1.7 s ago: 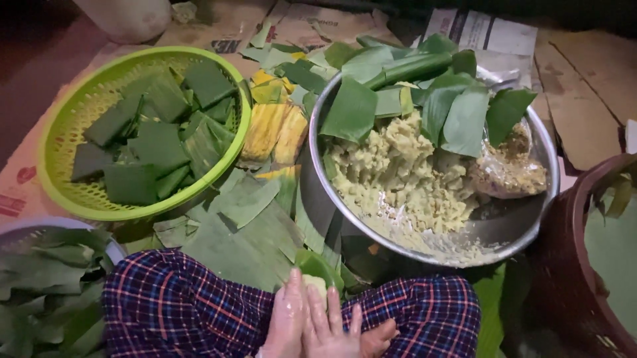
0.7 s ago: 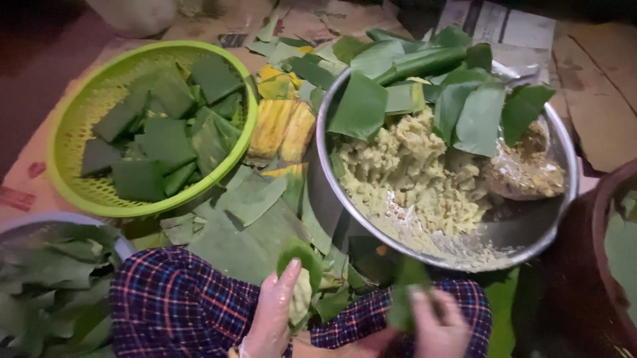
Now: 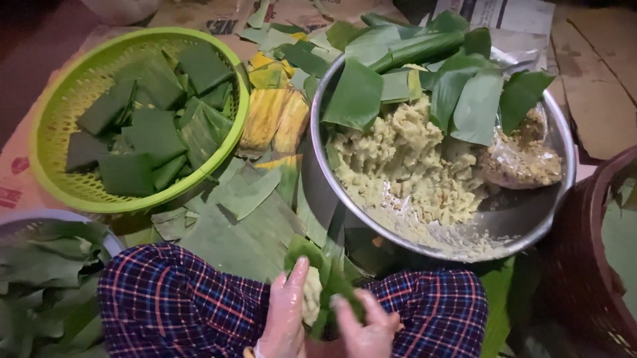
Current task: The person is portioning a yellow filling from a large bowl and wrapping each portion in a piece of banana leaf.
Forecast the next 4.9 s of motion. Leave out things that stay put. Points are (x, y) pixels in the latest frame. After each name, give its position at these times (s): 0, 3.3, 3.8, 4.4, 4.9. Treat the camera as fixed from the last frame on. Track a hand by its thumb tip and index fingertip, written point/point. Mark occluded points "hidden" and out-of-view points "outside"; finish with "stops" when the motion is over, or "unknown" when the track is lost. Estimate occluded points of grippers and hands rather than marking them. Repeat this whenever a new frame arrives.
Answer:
left hand: (302, 263)/(309, 281) (133, 242)/(127, 218) (353, 142)/(362, 132) (366, 149)/(373, 138) (371, 151)/(378, 142)
right hand: (335, 305)/(347, 292) (378, 166)/(377, 152) (365, 219)/(361, 215) (388, 224)/(395, 239) (403, 237)/(405, 238)

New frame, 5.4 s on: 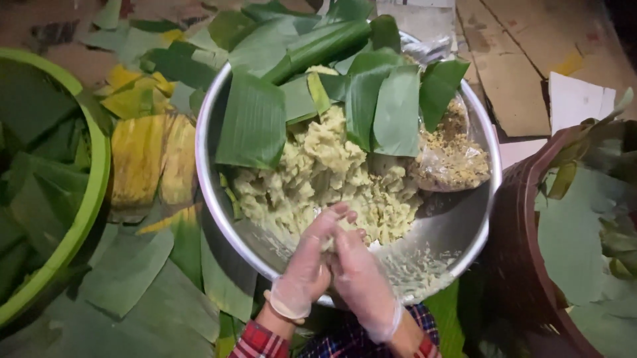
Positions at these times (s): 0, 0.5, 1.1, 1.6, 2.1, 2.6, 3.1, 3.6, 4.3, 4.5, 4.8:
pale yellow dough portion: hidden hidden (300, 219) (312, 243) (323, 246) (320, 238) (315, 225) (325, 230) (323, 221) (323, 214) (310, 230)
left hand: (335, 224)/(346, 207) (345, 230)/(355, 214) (313, 211)/(312, 190) (304, 204)/(338, 207) (324, 216)/(337, 202) (326, 218)/(336, 207) (322, 210)/(324, 198) (335, 223)/(339, 202) (310, 205)/(322, 193) (300, 208)/(319, 190) (301, 202)/(317, 184)
right hand: (329, 256)/(330, 242) (350, 250)/(345, 241) (320, 275)/(319, 269) (311, 226)/(311, 239) (333, 248)/(329, 222) (405, 213)/(394, 209) (441, 157)/(444, 161) (465, 151)/(467, 140) (320, 223)/(341, 185) (319, 227)/(324, 192) (321, 239)/(319, 195)

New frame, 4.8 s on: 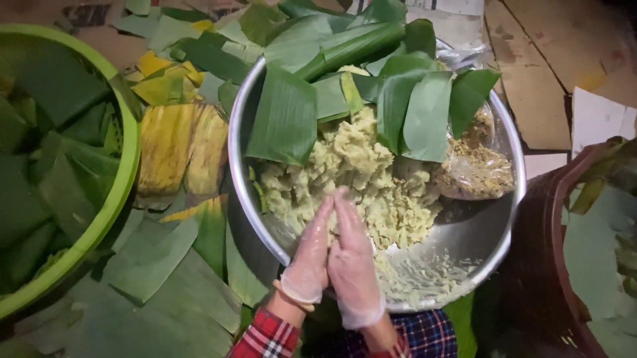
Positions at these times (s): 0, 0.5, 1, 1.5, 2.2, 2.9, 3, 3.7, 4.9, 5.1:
square green banana leaf piece: (284, 116) (284, 116) (284, 116) (278, 135) (284, 306) (262, 329) (277, 318) (248, 327) (280, 318) (275, 322)
pale yellow dough portion: (332, 229) (327, 223) (331, 230) (366, 250) outside outside outside outside outside outside
left hand: (326, 201)/(340, 185) (339, 214)/(338, 192) (312, 197)/(338, 197) (305, 156)/(293, 150) outside/(285, 317) outside outside/(284, 356) (200, 338)/(217, 355) outside/(246, 343) outside/(250, 338)
right hand: (343, 239)/(343, 195) (337, 249)/(333, 234) (346, 257)/(359, 211) (388, 233)/(370, 219) outside/(350, 349) outside outside (312, 294)/(312, 287) outside/(284, 345) outside

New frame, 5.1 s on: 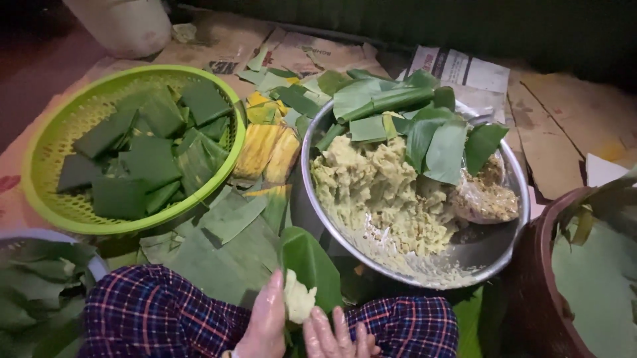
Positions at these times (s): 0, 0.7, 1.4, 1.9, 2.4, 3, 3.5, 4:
square green banana leaf piece: (311, 278) (310, 277) (311, 276) (309, 278) (341, 320) (308, 296) (294, 310) (291, 316)
pale yellow dough portion: (298, 296) (301, 294) (301, 306) (298, 302) (311, 337) hidden hidden hidden
left hand: (275, 273)/(296, 272) (278, 271)/(289, 268) (283, 277)/(303, 275) (288, 284)/(312, 292) (307, 318)/(333, 308) (309, 297)/(306, 281) (296, 288)/(304, 290) (290, 287)/(314, 318)
right hand: (318, 331)/(306, 317) (308, 338)/(284, 320) (336, 325)/(315, 291) (314, 346)/(305, 296) (355, 284)/(353, 266) (311, 327)/(334, 308) (299, 322)/(306, 311) (301, 334)/(337, 321)

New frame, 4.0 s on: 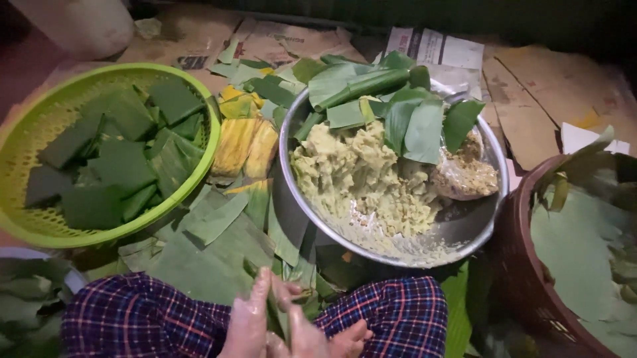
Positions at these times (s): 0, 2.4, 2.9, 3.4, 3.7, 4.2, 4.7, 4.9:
pale yellow dough portion: hidden hidden hidden hidden hidden hidden (367, 205) (352, 193)

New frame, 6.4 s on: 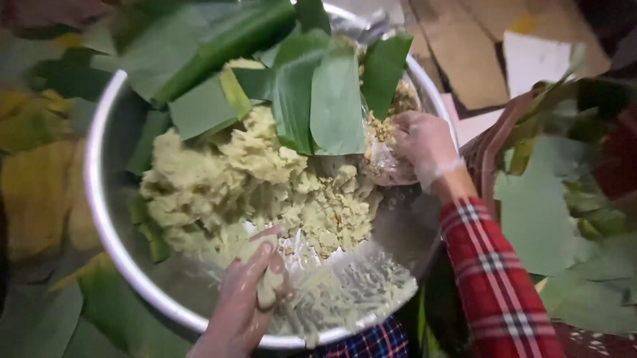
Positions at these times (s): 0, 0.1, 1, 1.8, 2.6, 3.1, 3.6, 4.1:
pale yellow dough portion: (267, 275) (271, 266) (258, 283) (248, 275) (251, 282) (368, 268) (369, 260) outside
oblong green banana leaf piece: (326, 99) (326, 99) (326, 99) (326, 99) (326, 99) (326, 99) (360, 89) (212, 347)
left hand: (268, 249)/(275, 244) (271, 248)/(279, 261) (236, 256)/(273, 243) (195, 271)/(236, 221) (246, 268)/(252, 235) (316, 165)/(322, 139) (345, 117)/(347, 88) outside
right hand: (407, 131)/(400, 122) (415, 136)/(411, 130) (264, 289)/(254, 285) (253, 289)/(249, 242) (253, 303)/(271, 256) (379, 252)/(370, 232) (364, 260)/(367, 224) outside

